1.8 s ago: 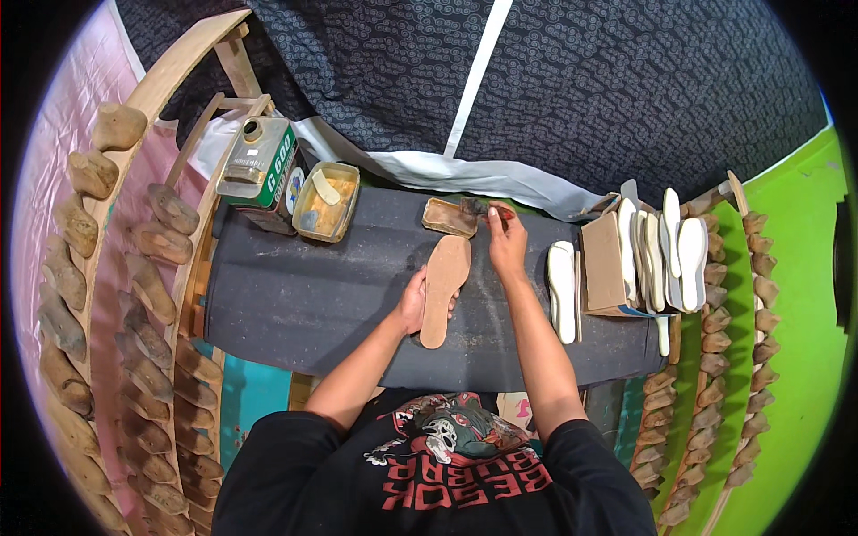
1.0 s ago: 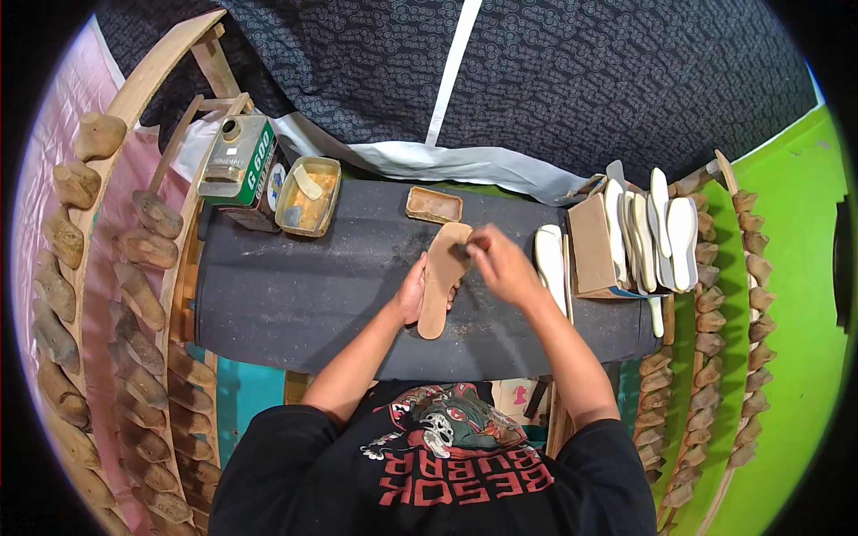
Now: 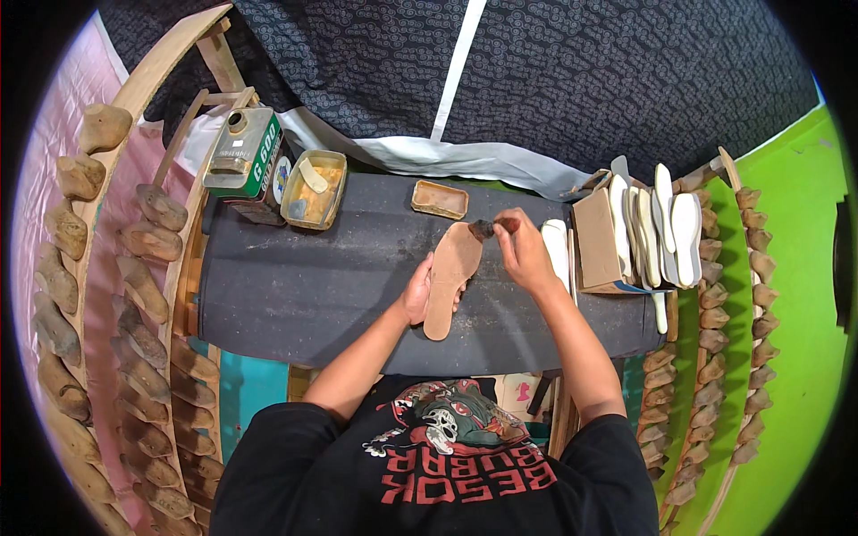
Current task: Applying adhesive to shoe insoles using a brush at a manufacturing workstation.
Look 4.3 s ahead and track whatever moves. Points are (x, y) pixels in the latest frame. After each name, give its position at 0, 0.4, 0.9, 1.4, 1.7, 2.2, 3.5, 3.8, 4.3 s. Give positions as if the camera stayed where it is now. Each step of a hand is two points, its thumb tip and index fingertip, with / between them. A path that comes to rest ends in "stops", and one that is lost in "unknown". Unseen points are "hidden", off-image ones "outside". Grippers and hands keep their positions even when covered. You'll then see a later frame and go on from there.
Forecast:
tan insole: (449, 279) (440, 275) (422, 265) (415, 266) (425, 261) (429, 267) (434, 264) stops
red-handled glue brush: (493, 228) (482, 235) (473, 209) (470, 193) (485, 178) (445, 218) (438, 254) (470, 206) (478, 214)
left hand: (429, 252)/(464, 269) (420, 251)/(455, 266) (400, 244)/(436, 251) (392, 246)/(427, 252) (402, 241)/(439, 243) (411, 240)/(444, 245) (416, 241)/(447, 245) (419, 245)/(451, 256) (417, 240)/(449, 252)
right hand: (496, 233)/(498, 226) (483, 238)/(484, 231) (473, 208)/(474, 207) (472, 190)/(474, 189) (490, 176)/(489, 173) (446, 222)/(447, 212) (441, 257)/(441, 247) (470, 208)/(474, 202) (478, 214)/(481, 210)

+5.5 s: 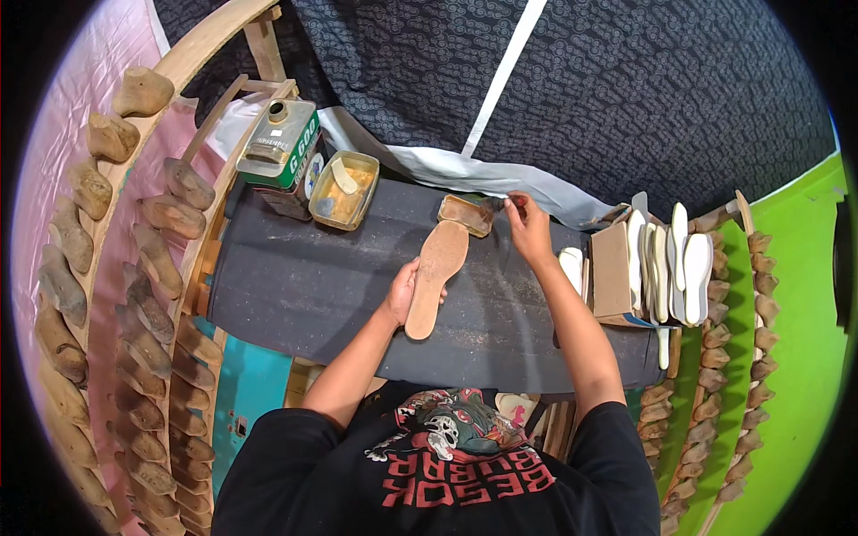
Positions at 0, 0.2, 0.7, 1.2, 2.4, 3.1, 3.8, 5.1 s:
tan insole: (433, 277) (444, 272) (457, 262) (457, 258) (463, 257) (440, 258) (420, 256) (445, 249)
red-handled glue brush: (501, 202) (516, 204) (477, 273) (453, 308) (473, 282) (494, 223) (497, 198) (478, 257)
left hand: (415, 258)/(443, 268) (427, 252)/(454, 263) (439, 241)/(467, 247) (439, 239)/(467, 240) (447, 239)/(476, 239) (422, 240)/(450, 243) (399, 238)/(429, 240) (422, 228)/(450, 227)
right hand: (506, 203)/(508, 200) (519, 202)/(522, 198) (481, 274)/(482, 263) (455, 310)/(455, 298) (470, 284)/(473, 274) (495, 226)/(501, 218) (504, 199)/(504, 191) (480, 260)/(481, 249)

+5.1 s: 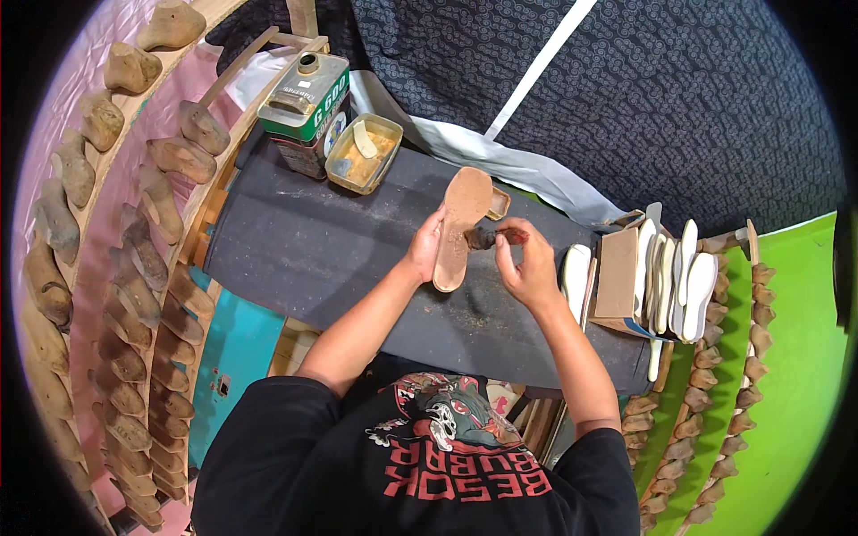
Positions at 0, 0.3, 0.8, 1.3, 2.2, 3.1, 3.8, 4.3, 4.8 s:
tan insole: (459, 226) (443, 222) (465, 220) (462, 211) (470, 212) (440, 210) (460, 198) (456, 193) (461, 201)
red-handled glue brush: (496, 237) (457, 294) (493, 220) (492, 237) (517, 235) (506, 200) (503, 244) (490, 265) (488, 261)
left hand: (438, 202)/(467, 205) (426, 200)/(455, 207) (449, 198)/(480, 198) (443, 189)/(473, 197) (449, 186)/(476, 193) (420, 189)/(444, 187) (439, 177)/(465, 179) (435, 174)/(461, 172) (439, 179)/(468, 180)
right hand: (497, 241)/(499, 230) (460, 296)/(460, 283) (495, 223)/(499, 216) (488, 239)/(495, 229) (517, 236)/(524, 228) (507, 200)/(510, 192) (509, 243)/(515, 235) (494, 258)/(501, 249) (490, 256)/(497, 248)

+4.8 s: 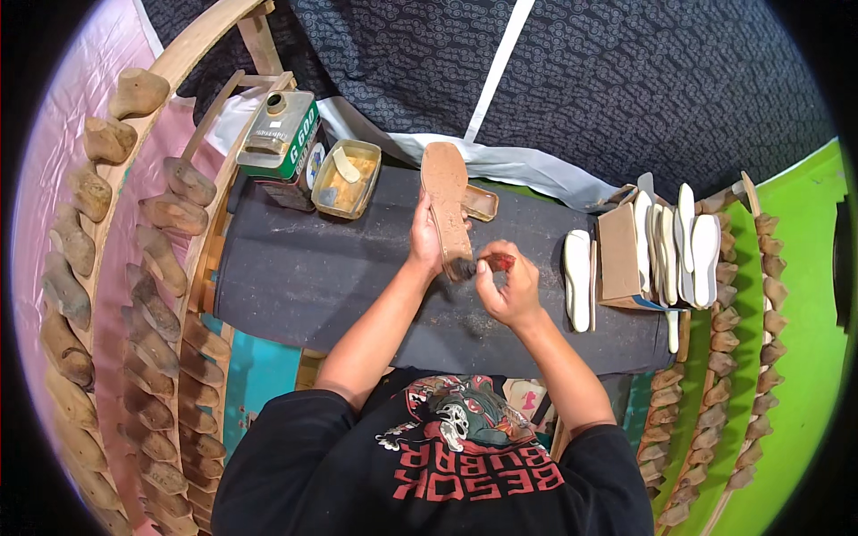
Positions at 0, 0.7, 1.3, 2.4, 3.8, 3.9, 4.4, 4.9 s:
tan insole: (448, 209) (453, 218) (407, 231) (442, 246) (445, 361) (431, 378) (403, 452) (394, 470)
red-handled glue brush: (481, 264) (483, 246) (511, 185) (505, 210) stops
left hand: (422, 191)/(451, 186) (428, 205)/(460, 201) (383, 219)/(407, 211) (424, 230)/(447, 227) (427, 402)/(434, 384) (413, 425)/(419, 404) (393, 490)/(396, 475) (387, 501)/(376, 489)
right hand: (482, 259)/(486, 250) (483, 244)/(487, 237) (518, 187)/(518, 182) (546, 208)/(547, 213) (474, 313)/(467, 334) (449, 336)/(446, 354) (389, 430)/(397, 434) (400, 469)/(390, 462)

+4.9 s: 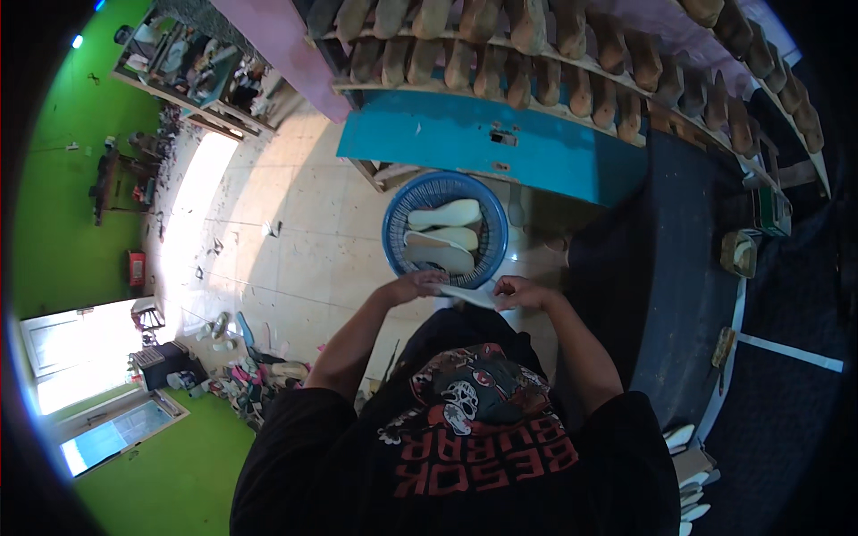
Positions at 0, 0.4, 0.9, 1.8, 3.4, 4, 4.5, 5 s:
tan insole: (466, 295) (458, 280) (439, 250) (443, 256) (443, 256) (443, 256) hidden hidden
left hand: (438, 292)/(446, 276) (432, 288)/(443, 261) (416, 253)/(424, 230) (424, 243)/(427, 217) (416, 254)/(421, 247) (455, 246)/(464, 243) (548, 293)/(554, 290) (627, 352)/(629, 353)
right hand: (495, 307)/(494, 294) (488, 295)/(484, 276) (467, 257)/(462, 241) (468, 236)/(465, 213) (470, 322)/(480, 311) (489, 345)/(504, 338) (560, 369)/(573, 364) (625, 394)/(629, 387)

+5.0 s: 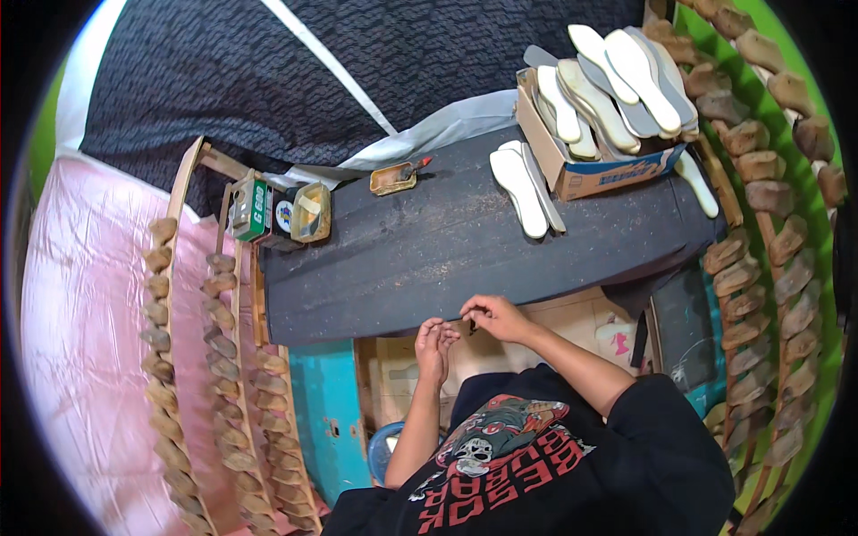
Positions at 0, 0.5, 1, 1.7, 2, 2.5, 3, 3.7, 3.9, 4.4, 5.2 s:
red-handled glue brush: (414, 166) (414, 166) (414, 166) (414, 166) (414, 166) (414, 166) (414, 166) (409, 164) (387, 155) (405, 161) (334, 167)
pale pink insole with red print: (542, 189) (542, 189) (542, 189) (539, 184) (542, 185) (507, 190) (455, 227) (387, 245) (383, 240) (386, 225) (389, 223)
left hand: (435, 326)/(438, 321) (458, 250)/(470, 238) (496, 227)/(508, 212) (514, 216)/(513, 196) (517, 206)/(512, 189) (499, 191)/(498, 176) (432, 225)/(462, 213) (370, 245)/(399, 229) (365, 239)/(394, 225) (367, 223)/(396, 208) (372, 216)/(403, 207)
right hand: (472, 316)/(464, 314) (539, 252)/(542, 238) (549, 237)/(561, 217) (551, 230)/(556, 212) (559, 227)/(558, 214) (535, 235)/(530, 219) (482, 213)/(480, 205) (420, 159)/(425, 157) (408, 156)/(409, 152) (424, 164)/(423, 160) (367, 166)/(366, 161)

